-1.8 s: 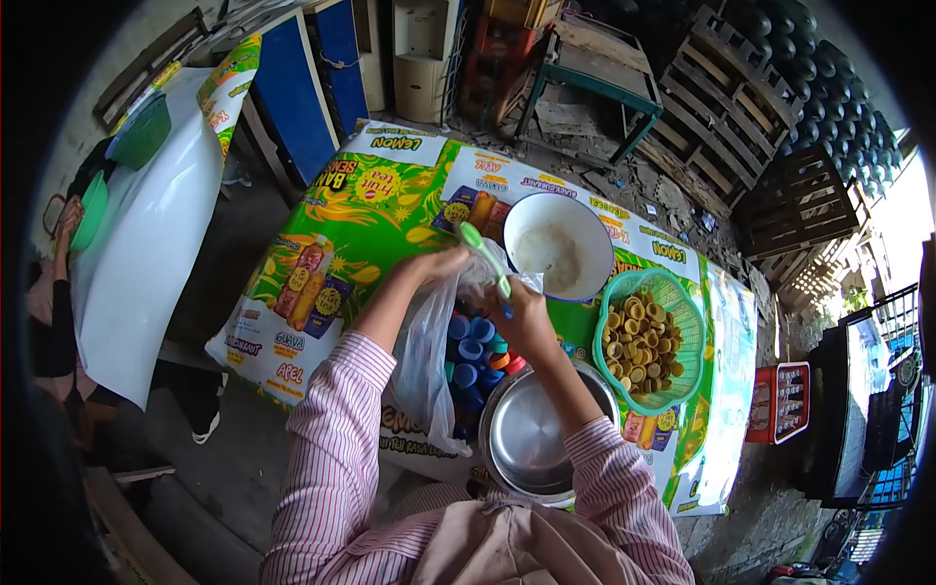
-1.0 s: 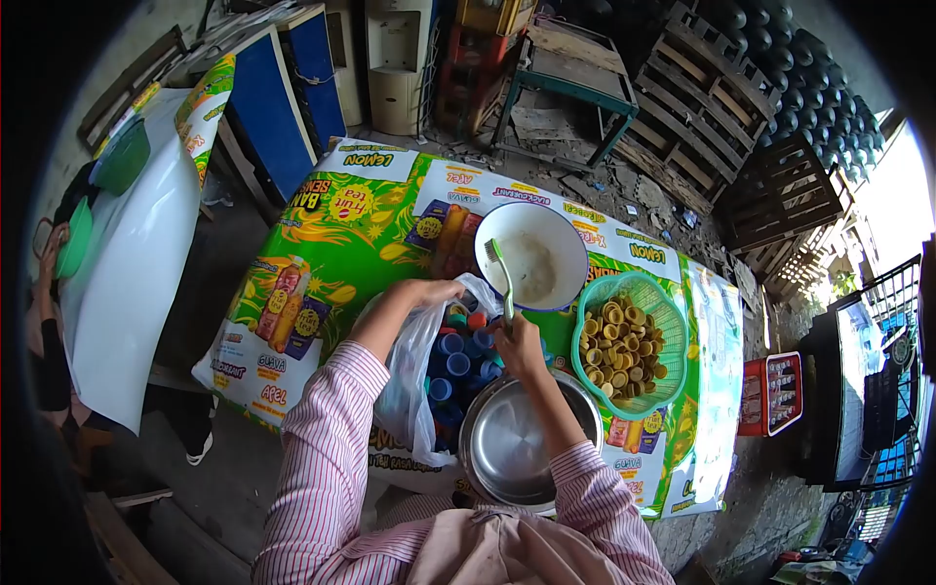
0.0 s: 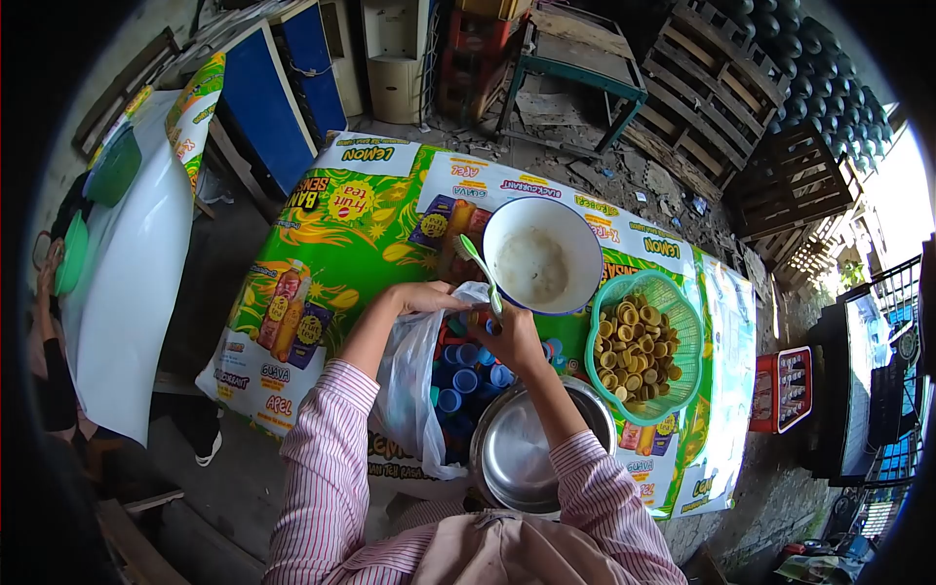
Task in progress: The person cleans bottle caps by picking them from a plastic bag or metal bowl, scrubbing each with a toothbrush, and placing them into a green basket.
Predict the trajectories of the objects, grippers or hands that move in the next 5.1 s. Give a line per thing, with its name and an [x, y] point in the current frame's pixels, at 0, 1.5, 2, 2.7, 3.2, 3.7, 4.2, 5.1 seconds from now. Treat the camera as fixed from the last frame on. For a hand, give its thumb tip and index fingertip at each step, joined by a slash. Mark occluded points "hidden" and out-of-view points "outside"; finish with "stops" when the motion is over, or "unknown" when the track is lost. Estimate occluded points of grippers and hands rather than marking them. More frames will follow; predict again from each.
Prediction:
green and white toothbrush: [487, 275] [560, 412] [539, 336] [468, 290] [557, 340] [492, 303] [575, 276] [619, 445]
gold bottle cap: hidden [534, 464] [516, 486] stops
gold bottle cap: hidden hidden hidden hidden [561, 404] [562, 455] stops
left hand: [469, 310]/[476, 307] [463, 333]/[475, 311] [480, 311]/[478, 309] [475, 327]/[480, 308] [464, 331]/[479, 308] [463, 325]/[476, 301] [509, 320]/[510, 302] [470, 372]/[465, 322]
right hand: [474, 322]/[479, 309] [546, 474]/[564, 449] [535, 377]/[536, 362] [477, 333]/[484, 318] [544, 406]/[553, 385] [517, 345]/[522, 320] [516, 329]/[521, 305] [566, 470]/[582, 447]

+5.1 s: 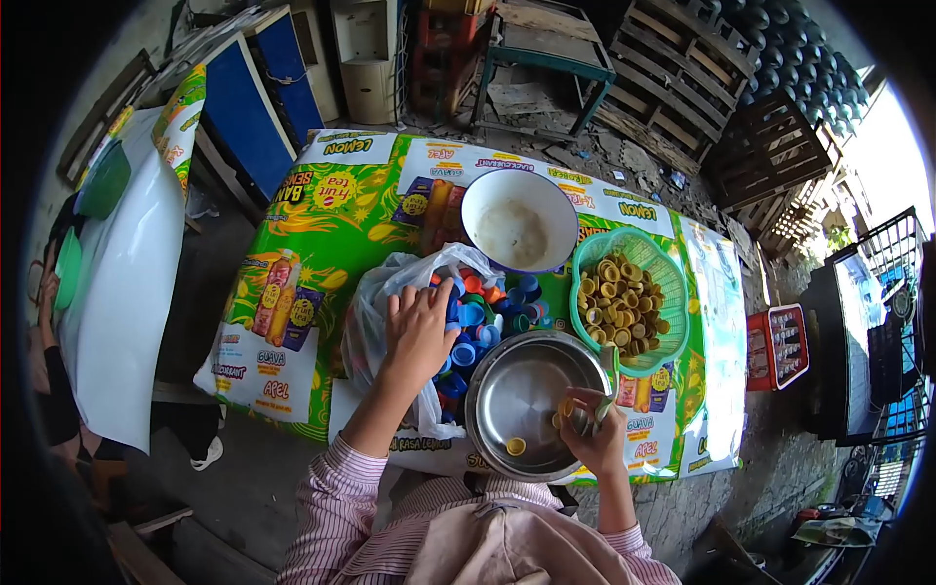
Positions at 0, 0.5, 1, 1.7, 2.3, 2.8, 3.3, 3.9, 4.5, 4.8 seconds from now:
green and white toothbrush: [611, 388] [680, 439] [674, 441] [670, 429] [629, 405] [599, 418] [593, 425] [609, 413] [585, 421] [589, 417]
gold bottle cap: [565, 408] [543, 432] [542, 417] [541, 400] [556, 396] [561, 406] [560, 405] [553, 413] [552, 416] [552, 406]
left hand: [457, 328]/[448, 278] [523, 420]/[524, 400] [534, 423]/[541, 406] [546, 407]/[543, 375] [547, 398]/[552, 378] [550, 413]/[555, 391] [547, 411]/[554, 391] [559, 421]/[530, 377] [546, 421]/[512, 373] [555, 418]/[535, 375]
right hand: [562, 419]/[574, 393] [632, 442]/[642, 455] [637, 455]/[650, 464] [640, 449]/[655, 455] [632, 441]/[624, 434] [607, 453]/[613, 422] [607, 454]/[615, 425] [617, 450]/[623, 418] [601, 452]/[599, 424] [602, 449]/[604, 420]

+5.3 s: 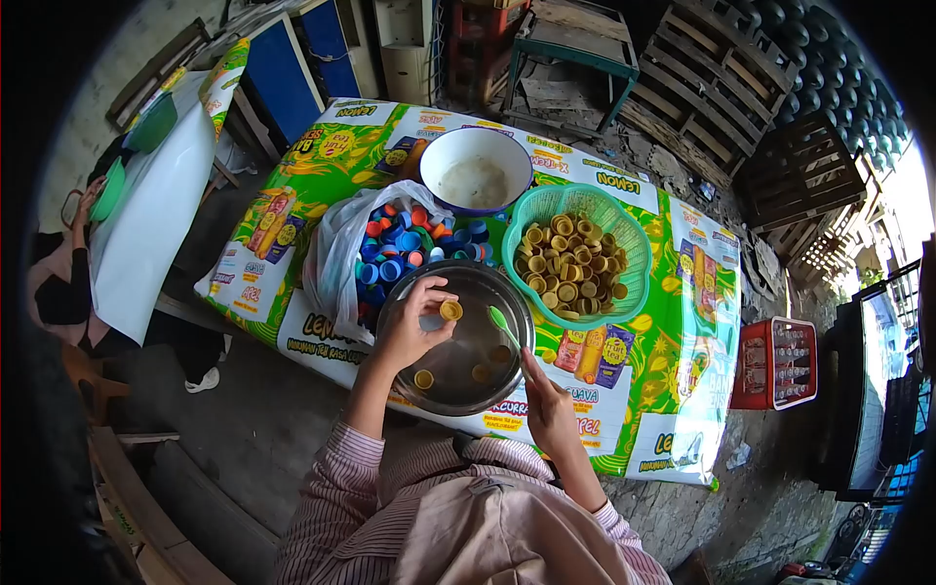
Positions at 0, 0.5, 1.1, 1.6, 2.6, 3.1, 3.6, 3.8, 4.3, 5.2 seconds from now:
green and white toothbrush: [513, 341] [527, 355] [500, 351] [479, 342] [482, 348] [508, 360] [528, 364] [554, 379] [552, 386] [546, 367]
gold bottle cap: [500, 354] [500, 354] [500, 354] [500, 354] [500, 354] [500, 354] [500, 354] [500, 354] [500, 354] [481, 327]
gold bottle cap: [450, 310] [454, 327] [465, 329] [454, 321] [454, 328] [437, 342] [434, 356] hidden hidden hidden
left hand: [453, 318]/[448, 304] [456, 328]/[453, 320] [462, 345]/[463, 304] [442, 318]/[460, 307] [447, 307]/[465, 335] [439, 350]/[441, 331] [440, 362]/[436, 349] [481, 342]/[473, 334] [482, 314]/[479, 277] [487, 339]/[486, 319]
right hand: [527, 388]/[527, 349] [549, 397]/[544, 362] [523, 392]/[517, 357] [502, 387]/[493, 349] [514, 391]/[497, 354] [531, 397]/[523, 365] [543, 406]/[546, 370] [563, 418]/[569, 385] [560, 426]/[566, 392] [558, 408]/[563, 378]

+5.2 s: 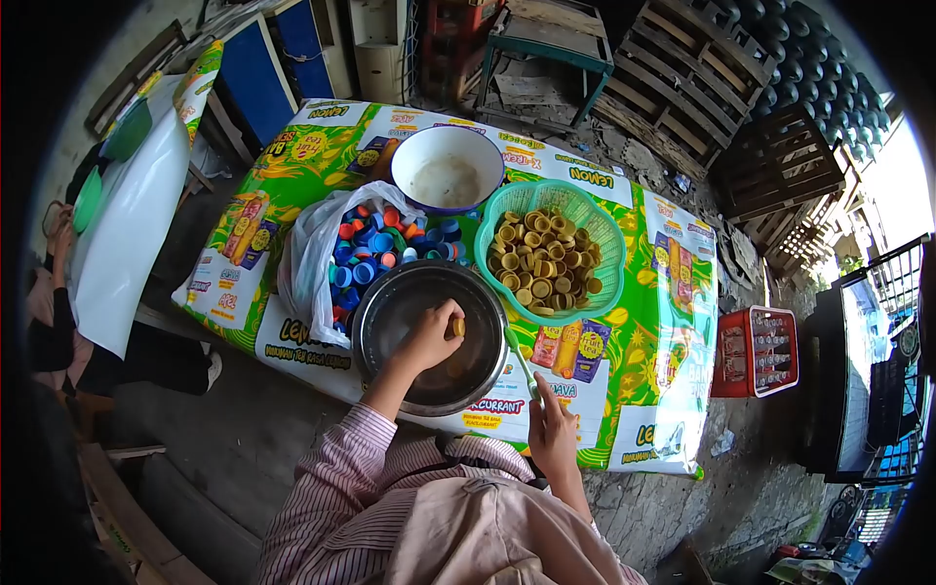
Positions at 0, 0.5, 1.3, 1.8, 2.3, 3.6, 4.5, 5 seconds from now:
green and white toothbrush: [522, 364] [470, 350] [471, 338] [448, 342] [452, 339] [460, 343] [456, 351] [451, 351]
gold bottle cap: [456, 326] [413, 329] [433, 324] [423, 319] stops
left hand: [462, 338]/[461, 318] [427, 345]/[415, 296] [444, 338]/[409, 279] [409, 309]/[436, 312] [410, 311]/[428, 301] [408, 307]/[427, 326] [413, 311]/[432, 316] [406, 311]/[429, 318]
right hand: [536, 404]/[539, 375] [486, 395]/[485, 355] [481, 380]/[483, 341] [472, 381]/[463, 345] [478, 381]/[469, 345] [483, 380]/[475, 345] [485, 389]/[477, 353] [477, 389]/[467, 355]

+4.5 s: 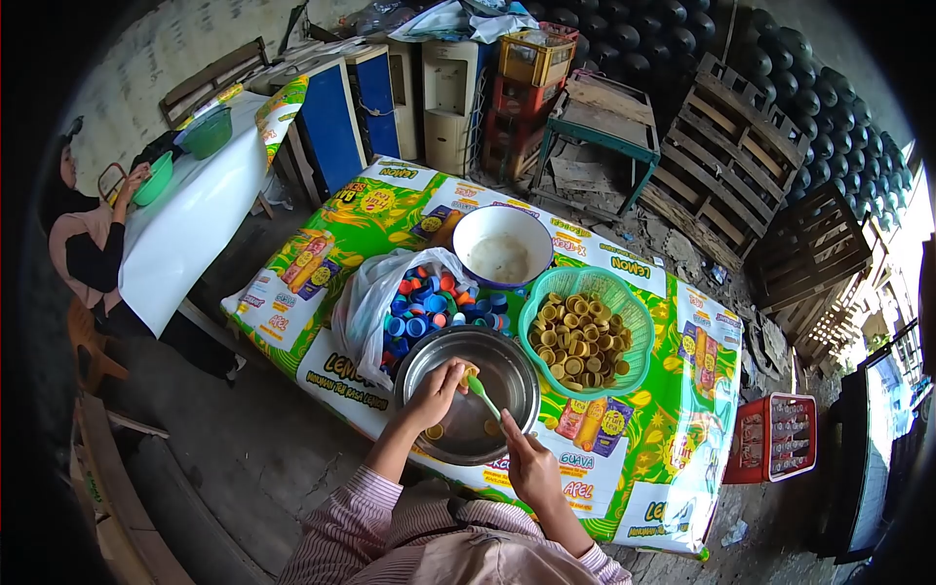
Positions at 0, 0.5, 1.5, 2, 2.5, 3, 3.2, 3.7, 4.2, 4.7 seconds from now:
green and white toothbrush: [491, 407] [486, 406] [620, 422] [553, 418] [590, 451] [558, 401] [510, 378] [543, 363] [550, 275] [505, 361]
gold bottle cap: [434, 431] [434, 431] [434, 431] [434, 431] [434, 431] [434, 431] [434, 431] [450, 400] [466, 366] [472, 375]
gold bottle cap: [467, 374] [466, 374] [369, 373] [516, 329] hidden hidden hidden hidden hidden hidden
left hand: [460, 365]/[474, 373] [452, 365]/[471, 375] [369, 397]/[347, 340] [512, 341]/[516, 313] [538, 387]/[539, 353] [452, 421]/[462, 386] [462, 395]/[458, 344] [439, 439]/[438, 423] [471, 375]/[474, 359] [478, 386]/[484, 368]
right hand: [511, 444]/[510, 410] [504, 443]/[501, 411] [640, 463]/[663, 418] [558, 463]/[571, 425] [580, 484]/[590, 462] [556, 435]/[549, 417] [513, 414]/[491, 403] [535, 401]/[514, 383] [543, 319]/[520, 299] [509, 399]/[497, 380]

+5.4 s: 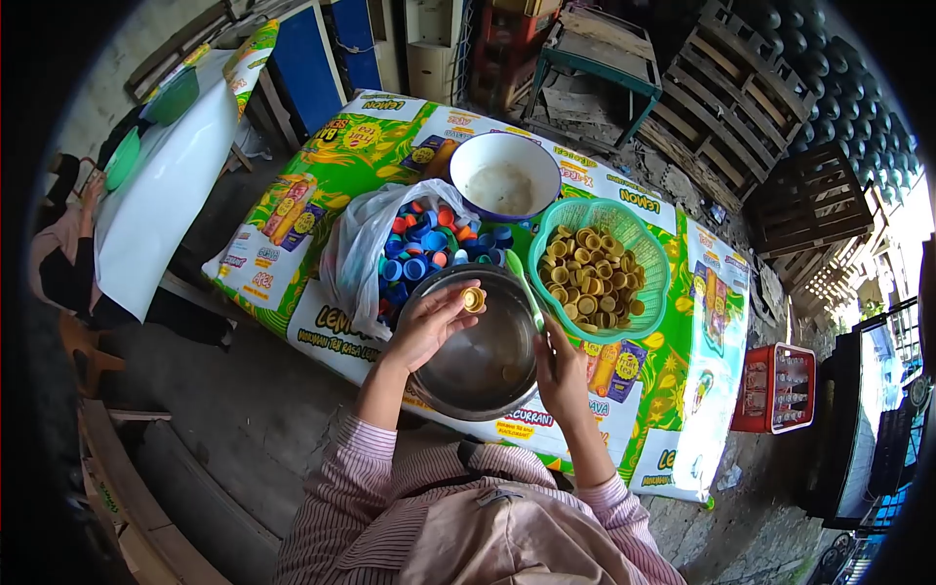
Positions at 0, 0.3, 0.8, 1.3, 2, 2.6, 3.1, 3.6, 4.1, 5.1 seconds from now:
green and white toothbrush: [529, 297] [512, 335] [511, 333] [530, 337] [566, 388] [607, 408] [575, 398] [566, 358] [549, 349] [503, 362]
gold bottle cap: [472, 300] [473, 296] [483, 306] [491, 316] [516, 331] hidden hidden hidden hidden hidden
gold bottle cap: [510, 373] [510, 373] [510, 373] hidden hidden hidden [505, 362] [485, 307] [483, 324] [483, 333]
left hand: [462, 298]/[477, 286] [461, 304]/[476, 272] [466, 311]/[479, 291] [474, 320]/[486, 301] [512, 343]/[514, 321] [515, 358]/[527, 347] [507, 373]/[514, 356] [486, 325]/[495, 297] [481, 340]/[490, 317] [474, 339]/[485, 319]
right hand: [539, 340]/[542, 310] [529, 385]/[531, 339] [526, 383]/[527, 341] [538, 388]/[545, 345] [574, 431]/[581, 396] [602, 446]/[618, 414] [578, 435]/[588, 403] [568, 400]/[583, 359] [558, 391]/[566, 352] [522, 409]/[520, 369]

